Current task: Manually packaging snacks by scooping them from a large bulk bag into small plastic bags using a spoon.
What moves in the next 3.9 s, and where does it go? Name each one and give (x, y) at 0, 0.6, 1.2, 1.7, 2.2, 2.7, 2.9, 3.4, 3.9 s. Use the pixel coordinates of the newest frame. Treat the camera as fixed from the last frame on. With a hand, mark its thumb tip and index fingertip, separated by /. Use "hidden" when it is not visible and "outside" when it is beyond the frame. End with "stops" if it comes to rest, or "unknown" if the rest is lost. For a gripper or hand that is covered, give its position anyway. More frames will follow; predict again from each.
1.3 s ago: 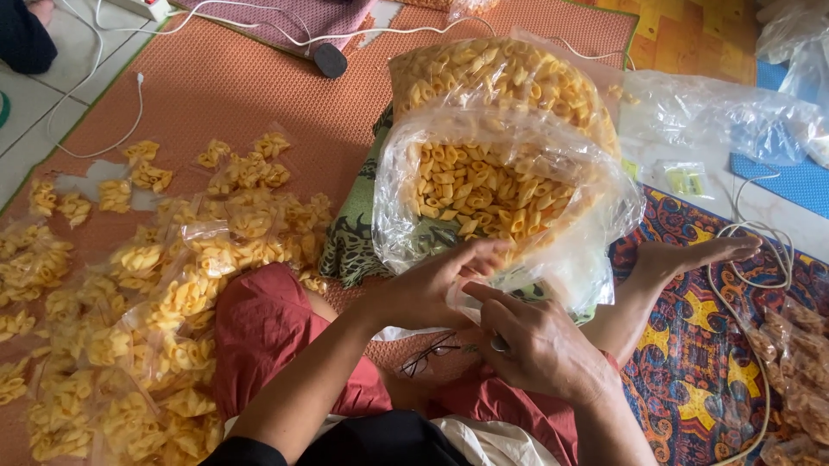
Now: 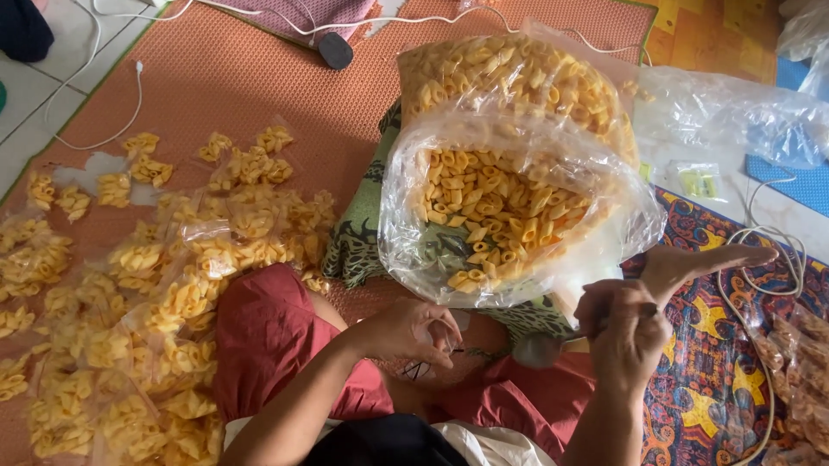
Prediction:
metal spoon: (570, 338) (547, 330) (520, 275) (525, 263) (577, 272) (525, 253) (519, 253) (506, 279) (478, 260)
small clear plastic bag: (444, 334) (435, 309) (439, 247) (448, 225) (466, 229) (464, 227) (459, 226) (443, 218) (430, 210)
left hand: (447, 365)/(455, 334) (450, 339)/(458, 311) (475, 281)/(472, 231) (477, 240)/(463, 199) (480, 245)/(479, 204) (482, 246)/(480, 203) (483, 244)/(476, 202) (472, 229)/(456, 195) (461, 216)/(443, 186)
right hand: (636, 289)/(584, 295) (597, 293)/(572, 315) (550, 279)/(525, 285) (588, 278)/(546, 279) (667, 292)/(618, 287) (555, 254)/(530, 259) (549, 260)/(524, 259) (570, 258)/(527, 267) (522, 253)/(488, 260)

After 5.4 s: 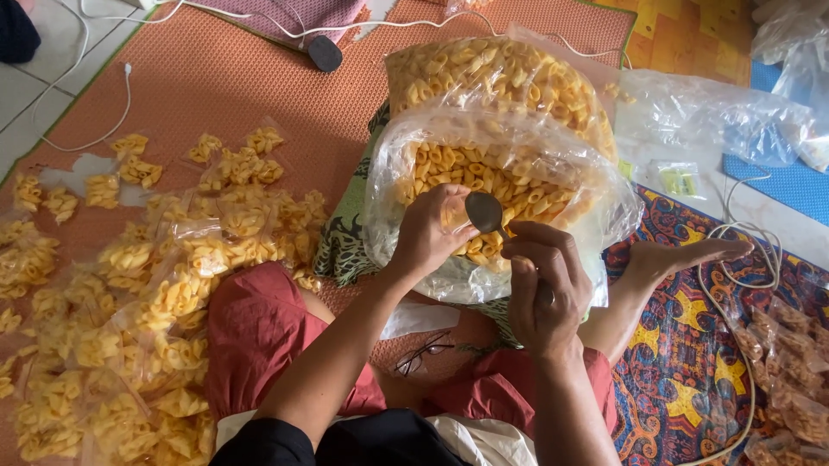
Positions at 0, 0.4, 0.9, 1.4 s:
metal spoon: (503, 233) (486, 250) (468, 249) (521, 252)
small clear plastic bag: (453, 214) (429, 195) (419, 198) (434, 206)
left hand: (475, 232)/(466, 189) (453, 202)/(437, 172) (448, 203)/(432, 175) (458, 219)/(444, 182)
right hand: (526, 256)/(507, 250) (551, 238)/(512, 240) (511, 237)/(478, 238) (595, 258)/(555, 254)

